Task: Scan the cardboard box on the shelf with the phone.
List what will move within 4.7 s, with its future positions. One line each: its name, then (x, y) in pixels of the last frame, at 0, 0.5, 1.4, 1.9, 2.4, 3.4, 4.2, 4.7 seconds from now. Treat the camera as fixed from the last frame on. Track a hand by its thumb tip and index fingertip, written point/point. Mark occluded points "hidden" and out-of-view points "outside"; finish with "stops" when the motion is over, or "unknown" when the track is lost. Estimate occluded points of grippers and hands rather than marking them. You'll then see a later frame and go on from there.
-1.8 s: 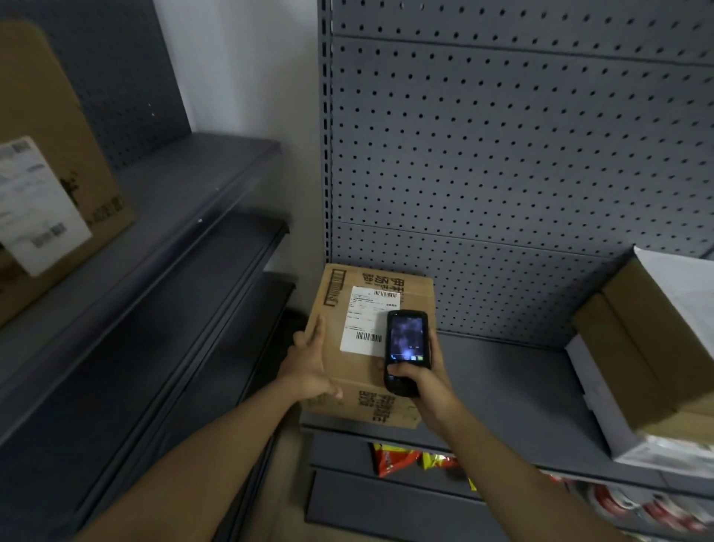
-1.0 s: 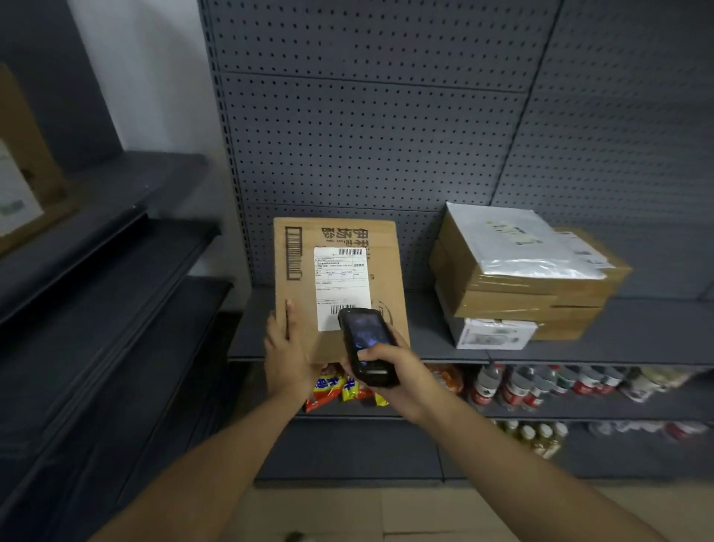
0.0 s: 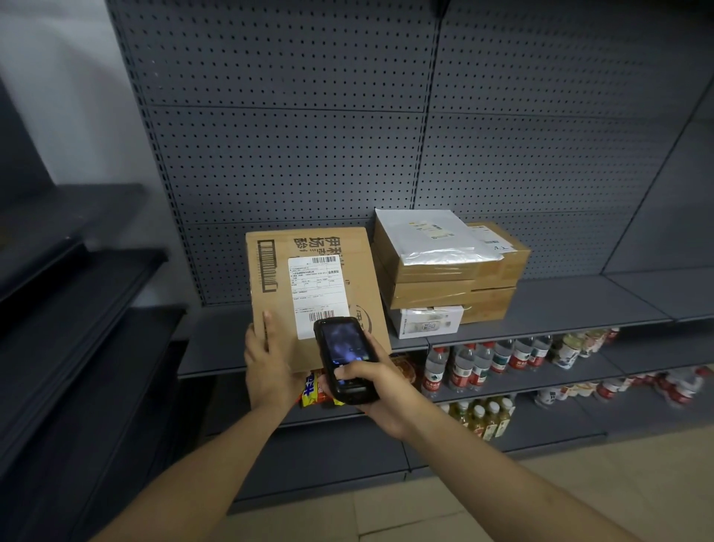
brown cardboard box with white shipping label: (317, 300) (319, 294) (319, 287) (320, 275) (316, 266) (330, 265) (326, 269) (319, 268)
black handheld scanner phone: (346, 359) (344, 354) (347, 344) (349, 306) (345, 286) (352, 284) (347, 284) (363, 294)
left hand: (308, 372)/(264, 311) (306, 367)/(266, 306) (313, 354)/(268, 298) (321, 327)/(279, 279) (320, 307)/(290, 270) (332, 306)/(302, 273) (317, 306)/(306, 277) (335, 290)/(337, 289)
right hand: (334, 381)/(333, 332) (333, 376)/(331, 328) (335, 362)/(334, 322) (333, 320)/(346, 287) (328, 293)/(351, 274) (335, 291)/(357, 276) (331, 293)/(352, 273) (345, 300)/(365, 285)

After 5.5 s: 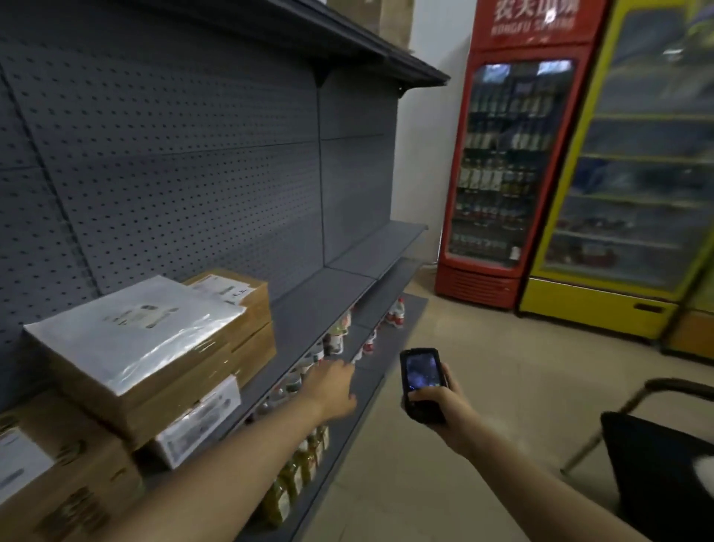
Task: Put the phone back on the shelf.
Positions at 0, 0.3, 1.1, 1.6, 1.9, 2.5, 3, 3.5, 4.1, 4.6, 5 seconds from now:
black handheld scanner phone: (423, 384) (459, 366) (458, 292) (477, 264) (472, 250) (473, 221) (474, 211) (455, 204) (432, 198) (414, 211) (407, 214)
left hand: (355, 389)/(346, 375) (390, 362)/(388, 349) (415, 293)/(413, 288) (438, 268)/(436, 265) (437, 255)/(435, 251) (447, 227)/(444, 226) (453, 215)/(451, 213) (438, 210)/(433, 209) (417, 202)/(412, 202) (406, 211)/(399, 211) (403, 219)/(396, 219)
right hand: (407, 400)/(417, 361) (442, 374)/(456, 345) (446, 294)/(459, 287) (469, 266)/(477, 261) (465, 254)/(469, 247) (467, 223)/(470, 218) (471, 213)/(471, 208) (453, 206)/(452, 202) (432, 200)/(428, 198) (416, 211)/(412, 215) (408, 216)/(403, 216)

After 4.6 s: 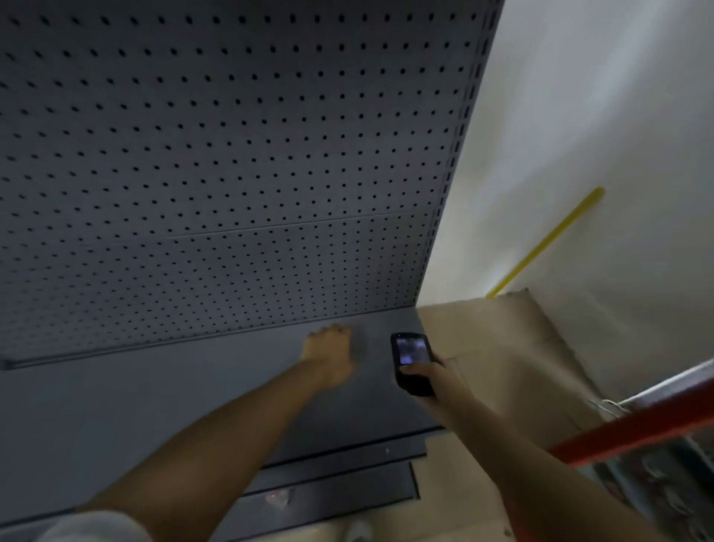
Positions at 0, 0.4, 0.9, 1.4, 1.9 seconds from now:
black handheld scanner phone: (413, 363) (412, 342) (411, 346) (409, 358) (408, 357)
left hand: (352, 356)/(345, 332) (356, 358)/(353, 338) (387, 378)/(377, 353) (414, 397)/(389, 365) (414, 395)/(389, 369)
right hand: (401, 374)/(404, 365) (398, 353)/(401, 339) (403, 353)/(400, 339) (418, 352)/(409, 360) (415, 355)/(418, 357)

